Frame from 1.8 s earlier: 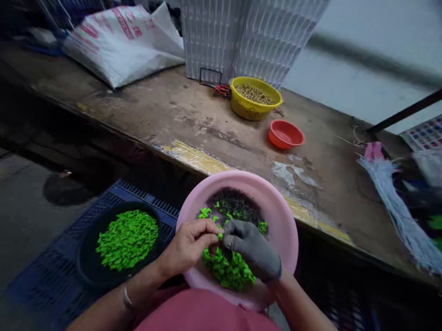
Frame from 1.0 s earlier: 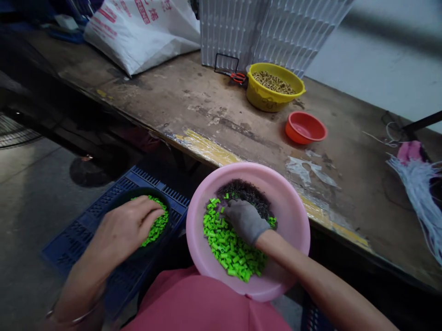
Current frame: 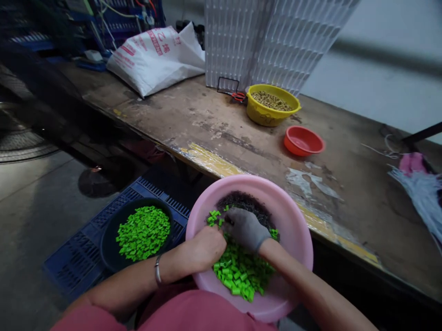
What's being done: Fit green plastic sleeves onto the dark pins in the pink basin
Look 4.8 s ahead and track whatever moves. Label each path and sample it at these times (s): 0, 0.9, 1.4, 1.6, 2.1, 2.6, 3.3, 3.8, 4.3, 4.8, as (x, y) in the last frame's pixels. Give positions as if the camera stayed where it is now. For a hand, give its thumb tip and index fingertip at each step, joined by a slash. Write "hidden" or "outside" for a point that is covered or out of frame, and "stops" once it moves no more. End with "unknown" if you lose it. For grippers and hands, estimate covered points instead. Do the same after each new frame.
green plastic sleeve: hidden hidden (232, 227) (231, 226) (232, 227) (233, 228) (234, 231) (237, 232) (238, 240) (216, 265)
right hand: (228, 221)/(224, 220) (244, 233)/(241, 233) (249, 228)/(246, 228) (247, 230)/(244, 230) (243, 230)/(237, 230) (242, 231)/(236, 231) (240, 231)/(240, 242) (239, 235)/(244, 245) (242, 251)/(244, 258) (223, 259)/(240, 269)

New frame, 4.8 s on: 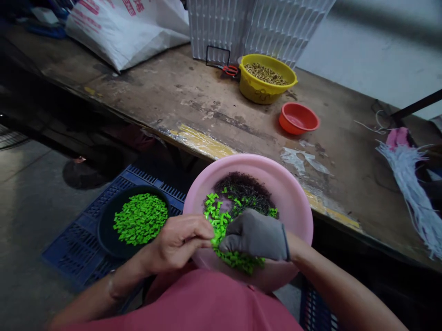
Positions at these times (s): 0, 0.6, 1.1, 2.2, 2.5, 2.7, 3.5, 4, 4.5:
green plastic sleeve: hidden hidden hidden (234, 207) (235, 208) (234, 210) (232, 208) (235, 219) (232, 216)
left hand: (205, 238)/(209, 243) (200, 235)/(199, 239) (212, 235)/(209, 241) (236, 206)/(232, 203) (235, 206)/(233, 204) (234, 206)/(230, 206) (231, 208)/(227, 209) (234, 219)/(232, 220) (232, 211)/(228, 215)
right hand: (221, 236)/(237, 244) (214, 220)/(214, 223) (215, 224)/(214, 226) (249, 216)/(245, 216) (245, 213)/(241, 213) (246, 214)/(239, 212) (238, 212)/(233, 218) (233, 223)/(246, 238) (244, 224)/(234, 223)

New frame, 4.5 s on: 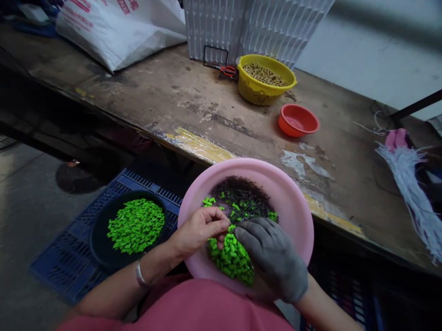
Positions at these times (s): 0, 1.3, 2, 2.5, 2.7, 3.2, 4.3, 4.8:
green plastic sleeve: (231, 229) (201, 238) hidden hidden hidden hidden hidden hidden
left hand: (231, 223)/(227, 227) (194, 234)/(196, 239) (190, 223)/(196, 224) (215, 232)/(215, 241) (217, 236)/(216, 246) (232, 231)/(235, 225) (232, 216)/(227, 220) (231, 214)/(225, 222)
right hand: (244, 238)/(233, 236) (215, 244)/(224, 250) (205, 257)/(206, 250) (209, 264)/(205, 258) (226, 246)/(223, 254) (249, 227)/(245, 229) (242, 230)/(234, 228) (235, 229)/(229, 232)

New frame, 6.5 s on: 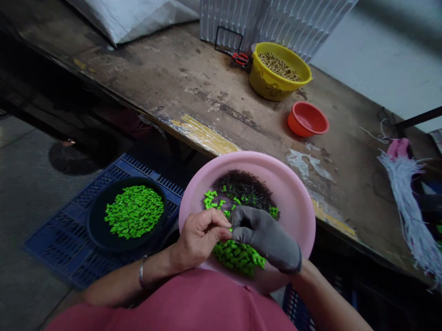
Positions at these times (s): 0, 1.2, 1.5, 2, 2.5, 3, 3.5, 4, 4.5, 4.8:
green plastic sleeve: hidden hidden hidden hidden hidden (235, 217) (230, 220) (225, 223) (231, 214) (233, 215)
left hand: (231, 229)/(228, 233) (216, 210)/(216, 214) (217, 209)/(219, 211) (229, 213)/(237, 213) (241, 231)/(234, 223) (240, 226)/(232, 229) (239, 226)/(230, 231) (234, 231)/(240, 222) (238, 221)/(237, 213) (236, 213)/(234, 209)
right hand: (228, 230)/(236, 232) (204, 227)/(201, 222) (228, 226)/(225, 228) (248, 222)/(246, 223) (245, 224)/(238, 219) (247, 227)/(238, 219) (242, 228)/(235, 228) (256, 229)/(252, 227) (258, 224)/(253, 223) (254, 224)/(250, 224)

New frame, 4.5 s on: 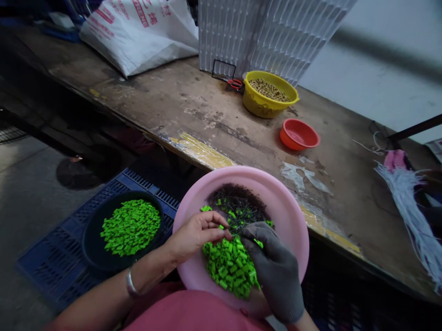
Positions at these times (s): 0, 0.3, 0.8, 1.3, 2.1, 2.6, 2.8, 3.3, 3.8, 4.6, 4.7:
green plastic sleeve: (222, 227) (223, 228) (225, 227) (225, 227) (230, 237) (218, 242) (223, 238) (225, 235) (225, 236) (223, 234) (227, 233)
dark metal pin: hidden (232, 234) (230, 231) (229, 230) (232, 236) (240, 238) (235, 239) hidden hidden hidden hidden
left hand: (227, 235)/(228, 226) (225, 226)/(224, 222) (225, 224)/(222, 228) (225, 223)/(221, 228) (229, 236)/(225, 237) (228, 252)/(235, 242) (227, 239)/(231, 232) (225, 228)/(224, 230) (226, 230)/(225, 230) (226, 228)/(222, 233) (226, 228)/(220, 237)
right hand: (246, 238)/(241, 237) (242, 237)/(237, 237) (238, 236)/(233, 236) (237, 238)/(229, 236) (235, 234)/(231, 232) (245, 239)/(243, 239) (241, 243)/(235, 240) (238, 243)/(232, 242) (238, 241)/(228, 242) (235, 244)/(225, 241) (234, 248)/(225, 246)

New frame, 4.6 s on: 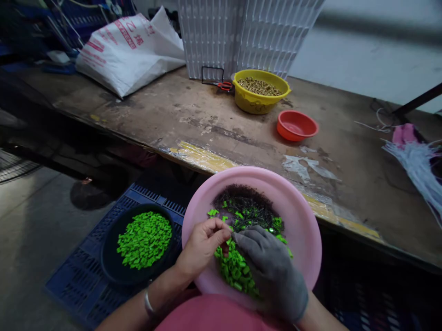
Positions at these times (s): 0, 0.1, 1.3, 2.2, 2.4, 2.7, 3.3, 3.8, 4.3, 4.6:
green plastic sleeve: (231, 235) (235, 235) (234, 238) (238, 276) (236, 279) (224, 256) hidden hidden hidden hidden
left hand: (233, 230)/(230, 235) (233, 230)/(229, 239) (232, 231)/(225, 240) (235, 279)/(236, 281) (233, 276)/(230, 281) (220, 250)/(221, 256) (146, 226)/(145, 224) (229, 255)/(228, 261) (233, 261)/(240, 260) (241, 257)/(241, 247)
right hand: (243, 245)/(233, 242) (243, 249)/(235, 247) (242, 249)/(238, 249) (234, 277)/(255, 292) (230, 280)/(254, 292) (228, 254)/(243, 269) (236, 245)/(234, 248) (242, 241)/(243, 247) (251, 259)/(253, 264) (253, 253)/(255, 262)

